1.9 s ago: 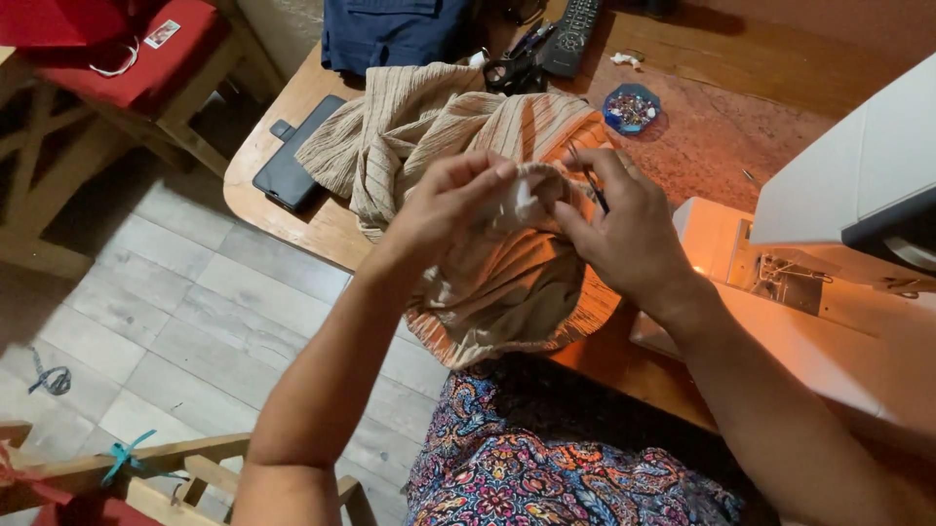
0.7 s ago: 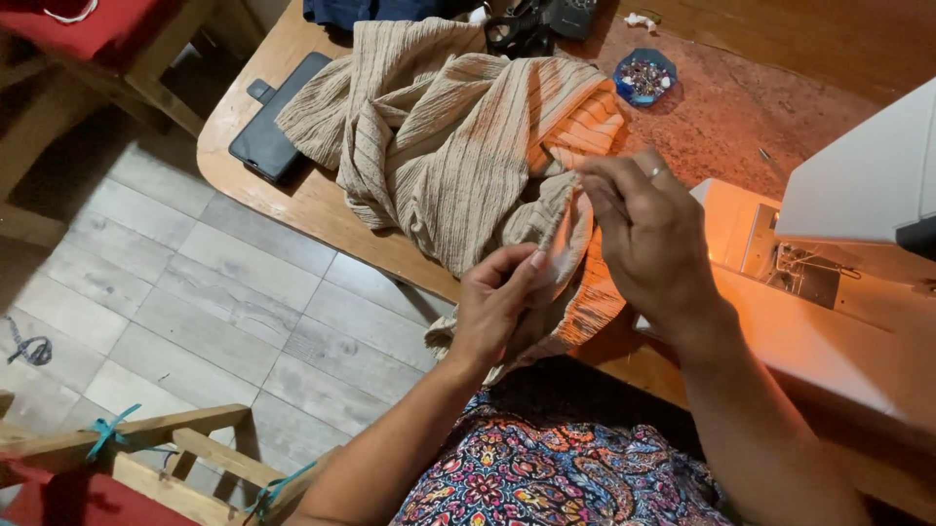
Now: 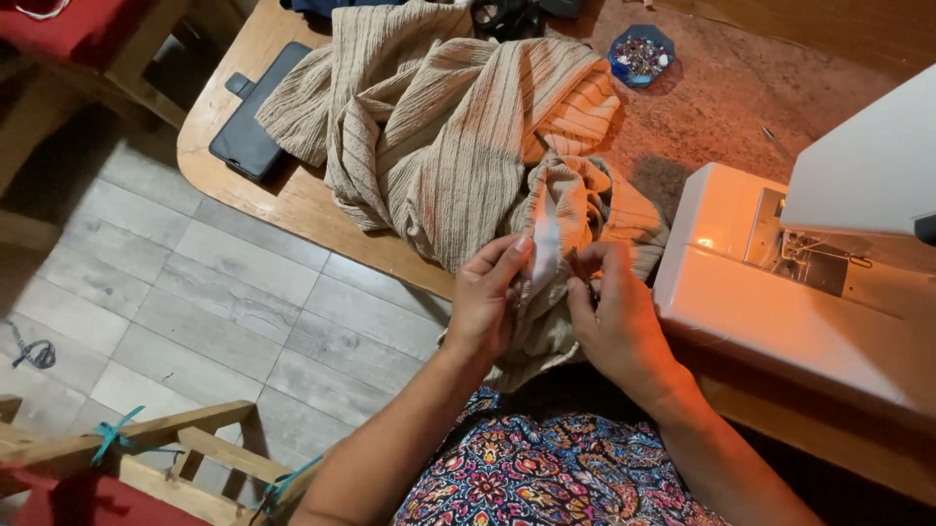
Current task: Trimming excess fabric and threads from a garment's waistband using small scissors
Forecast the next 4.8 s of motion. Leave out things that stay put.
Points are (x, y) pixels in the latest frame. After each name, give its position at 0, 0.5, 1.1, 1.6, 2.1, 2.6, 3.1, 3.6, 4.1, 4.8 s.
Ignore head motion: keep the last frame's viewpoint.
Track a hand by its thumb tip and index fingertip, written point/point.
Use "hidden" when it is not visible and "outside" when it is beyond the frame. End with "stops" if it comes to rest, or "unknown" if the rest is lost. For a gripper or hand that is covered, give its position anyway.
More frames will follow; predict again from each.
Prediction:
small blue-handled scissors: (591, 283) (569, 271) (569, 275) (568, 276) (568, 303) (565, 306) (565, 307) (559, 303) (562, 300) (568, 301)
right hand: (573, 281)/(584, 262) (555, 274)/(550, 306) (550, 277)/(563, 296) (555, 271)/(555, 299) (572, 258)/(535, 300) (562, 261)/(542, 297) (562, 260)/(540, 296) (557, 262)/(536, 295) (564, 257)/(547, 295) (570, 256)/(546, 292)

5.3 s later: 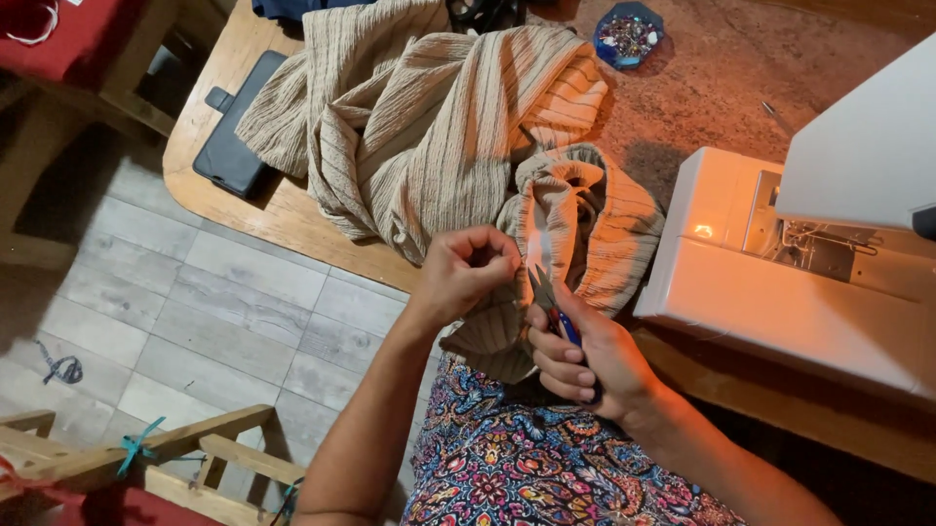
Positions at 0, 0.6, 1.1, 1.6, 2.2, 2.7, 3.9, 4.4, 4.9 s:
left hand: (518, 262)/(521, 262) (518, 266)/(519, 266) (519, 266)/(520, 266) (516, 265)/(520, 262) (517, 264)/(522, 259) (518, 271)/(523, 265) (506, 241)/(500, 241) (519, 269)/(514, 269) (518, 269)/(516, 274)

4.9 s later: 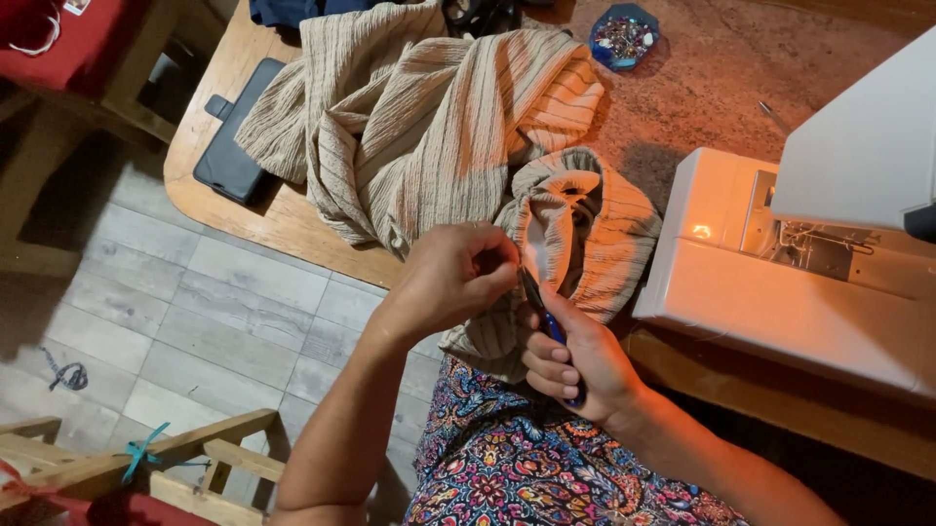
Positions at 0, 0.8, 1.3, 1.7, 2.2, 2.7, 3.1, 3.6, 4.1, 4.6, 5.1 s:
left hand: (516, 272)/(514, 276) (520, 269)/(519, 273) (518, 267)/(524, 270) (509, 259)/(516, 269) (507, 262)/(515, 272) (514, 263)/(511, 265) (515, 246)/(509, 248) (515, 255)/(503, 259) (520, 269)/(511, 270) (520, 271)/(509, 273) (521, 271)/(520, 273)

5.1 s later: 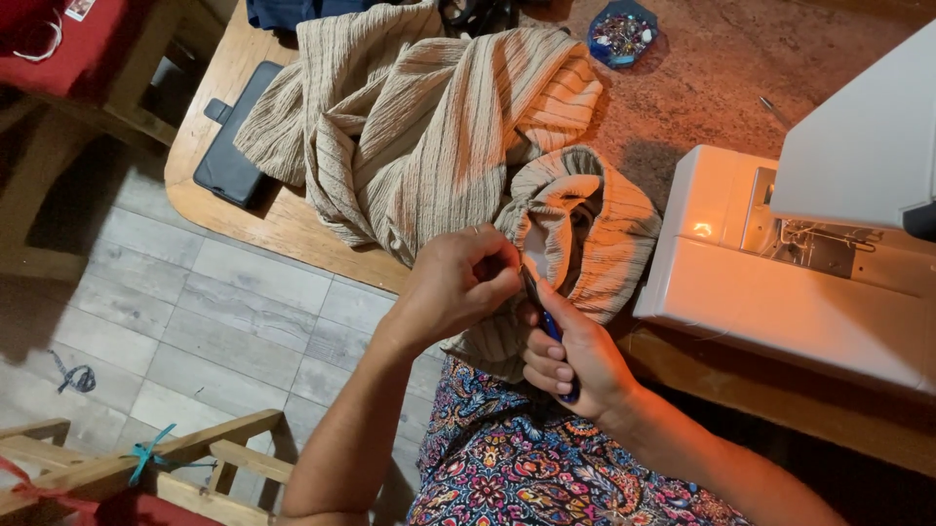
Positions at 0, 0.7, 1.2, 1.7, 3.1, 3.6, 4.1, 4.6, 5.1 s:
small blue-handled scissors: (548, 321) (547, 325) (546, 327) (544, 319) (546, 319) (547, 312) (549, 315) (602, 349) (582, 352)
left hand: (519, 272)/(518, 274) (505, 266)/(510, 276) (507, 265)/(506, 277) (506, 265)/(506, 275) (505, 267)/(505, 274) (509, 250)/(509, 239) (501, 249)/(495, 244) (535, 284)/(530, 291) (535, 295)/(530, 298)
right hand: (544, 281)/(530, 319) (542, 284)/(525, 321) (543, 286)/(526, 325) (542, 280)/(527, 319) (543, 280)/(525, 319) (550, 270)/(524, 310) (551, 275)/(531, 318) (595, 311)/(577, 356) (572, 311)/(562, 358)

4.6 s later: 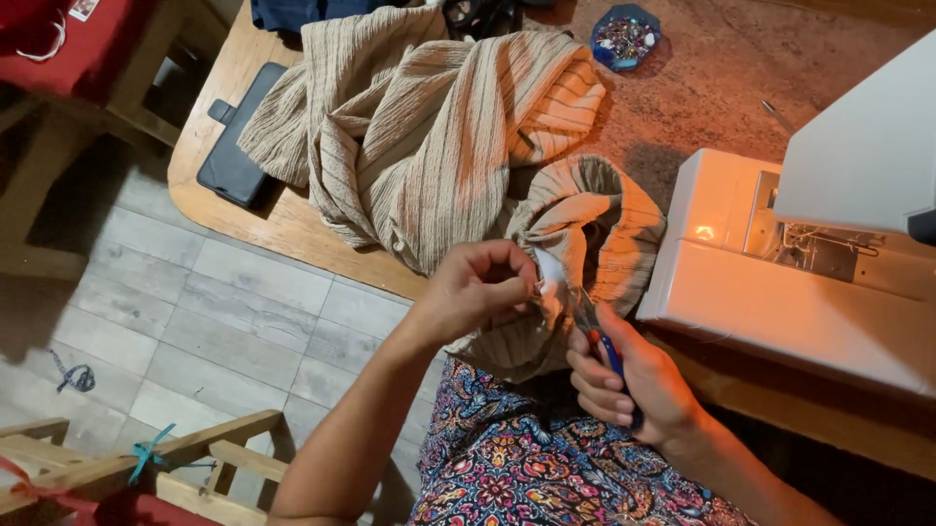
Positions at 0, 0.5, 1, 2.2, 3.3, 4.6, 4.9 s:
small blue-handled scissors: (604, 348) (584, 351) (580, 349) (582, 344) (592, 339) (577, 351) (577, 351)
right hand: (597, 310)/(578, 355) (573, 311)/(564, 357) (569, 309)/(562, 355) (574, 304)/(563, 354) (586, 296)/(566, 343) (568, 310)/(563, 357) (568, 310)/(562, 357)

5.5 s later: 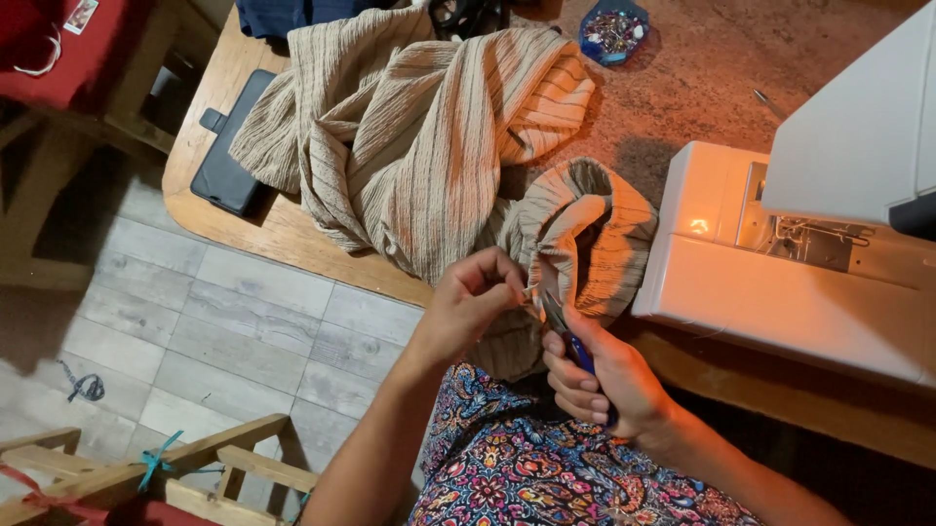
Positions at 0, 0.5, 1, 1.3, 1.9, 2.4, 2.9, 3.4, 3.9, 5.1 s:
beige striped garment: (455, 174) (450, 173) (437, 181) (424, 168) (450, 173) stops
small blue-handled scissors: (576, 348) (601, 328) (554, 232) (519, 172) (578, 279) (577, 286) (538, 292) (559, 290) stops
left hand: (524, 293)/(516, 293) (537, 251)/(519, 231) (472, 259)/(455, 237) (492, 284)/(478, 256) (529, 287)/(521, 273) (506, 273)/(500, 268) (505, 280)/(504, 266) (516, 285)/(513, 270) (518, 285)/(515, 271) (522, 283)/(519, 279)
right hand: (567, 307)/(559, 355) (572, 334)/(580, 337) (537, 257)/(559, 169) (529, 180)/(508, 119) (550, 274)/(549, 235) (547, 274)/(558, 250) (531, 297)/(535, 273) (561, 307)/(589, 305) stops

